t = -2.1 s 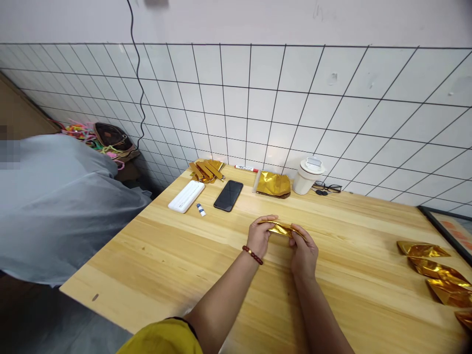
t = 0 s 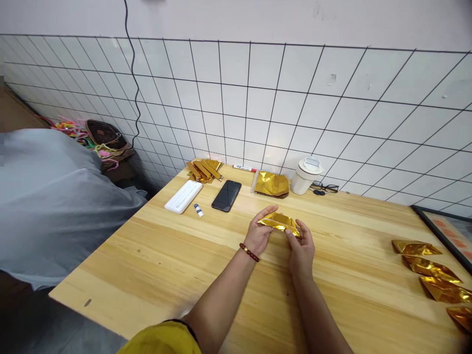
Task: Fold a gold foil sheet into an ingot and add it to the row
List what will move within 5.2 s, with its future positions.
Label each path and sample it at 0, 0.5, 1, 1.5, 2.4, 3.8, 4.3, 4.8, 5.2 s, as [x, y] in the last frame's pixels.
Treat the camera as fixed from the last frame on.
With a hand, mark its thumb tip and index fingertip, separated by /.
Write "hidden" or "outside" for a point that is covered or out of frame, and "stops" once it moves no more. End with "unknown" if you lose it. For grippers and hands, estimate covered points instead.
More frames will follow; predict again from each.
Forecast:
gold foil ingot: [280, 223] [278, 226] [284, 226] [283, 227] [281, 227] [288, 225] stops
left hand: [277, 228]/[272, 207] [280, 231]/[276, 217] [280, 221]/[276, 218] [281, 221]/[276, 216] [280, 224]/[273, 214] [278, 219]/[281, 213] [275, 217]/[275, 212] [282, 223]/[274, 209] [280, 220]/[282, 216]
right hand: [287, 229]/[296, 220] [291, 227]/[292, 226] [288, 228]/[296, 221] [286, 230]/[293, 224] [292, 229]/[291, 226] [301, 228]/[293, 222] [300, 228]/[296, 221] [304, 227]/[296, 224] [302, 227]/[294, 234]

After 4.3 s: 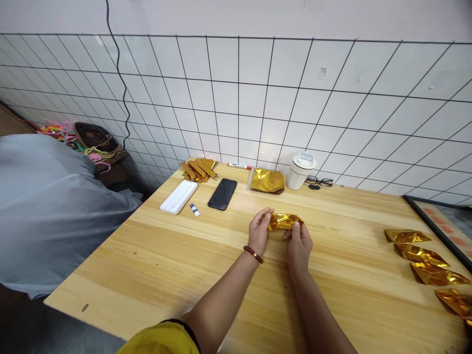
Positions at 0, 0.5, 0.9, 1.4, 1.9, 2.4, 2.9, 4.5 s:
gold foil ingot: [285, 221] [286, 222] [283, 222] [283, 224] [282, 220] [275, 215] [270, 216] [280, 220]
left hand: [270, 213]/[271, 208] [277, 218]/[270, 206] [275, 216]/[278, 212] [273, 214]/[277, 219] [266, 209]/[275, 214] [262, 209]/[264, 205] [265, 215]/[261, 205] [273, 214]/[271, 211]
right hand: [296, 222]/[292, 216] [299, 222]/[292, 219] [298, 222]/[290, 229] [299, 222]/[292, 227] [297, 222]/[291, 222] [280, 230]/[282, 218] [274, 227]/[282, 217] [292, 222]/[289, 218]

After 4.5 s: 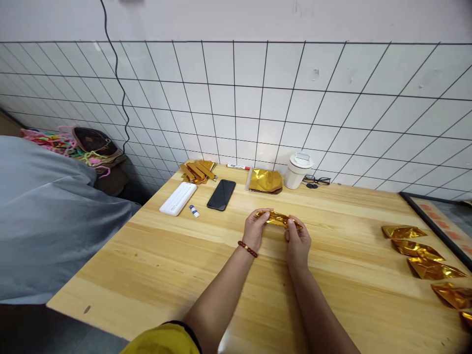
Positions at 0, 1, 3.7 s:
gold foil ingot: [278, 219] [277, 217] outside
left hand: [271, 214]/[269, 211] [266, 210]/[268, 206] [259, 207]/[262, 207]
right hand: [290, 221]/[287, 217] [288, 221]/[286, 214] outside

